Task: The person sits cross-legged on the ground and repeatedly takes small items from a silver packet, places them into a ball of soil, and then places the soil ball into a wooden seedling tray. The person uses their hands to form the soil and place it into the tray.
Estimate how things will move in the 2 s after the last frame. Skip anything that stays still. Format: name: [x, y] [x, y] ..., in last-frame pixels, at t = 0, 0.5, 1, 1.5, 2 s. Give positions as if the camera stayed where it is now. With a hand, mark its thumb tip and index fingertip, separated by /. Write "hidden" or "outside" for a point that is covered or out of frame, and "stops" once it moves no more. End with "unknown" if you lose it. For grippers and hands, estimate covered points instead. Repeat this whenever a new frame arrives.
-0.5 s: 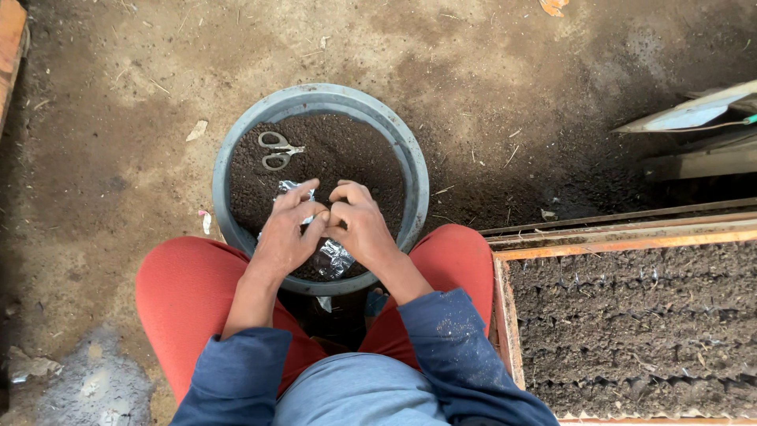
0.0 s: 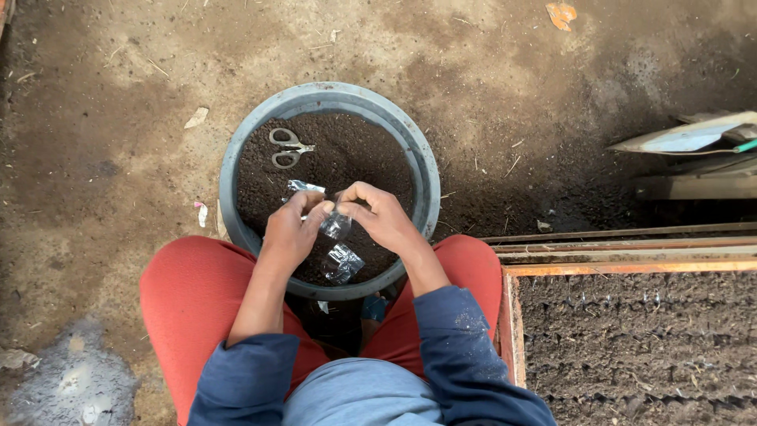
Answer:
left hand: [330, 204]/[323, 200] [334, 220]/[336, 228] [329, 219]/[340, 218] [356, 224]/[362, 218] [354, 221]/[357, 207]
right hand: [339, 204]/[340, 204] [343, 227]/[353, 231] [344, 226]/[355, 199] [378, 165]/[367, 163] [369, 206]/[358, 207]

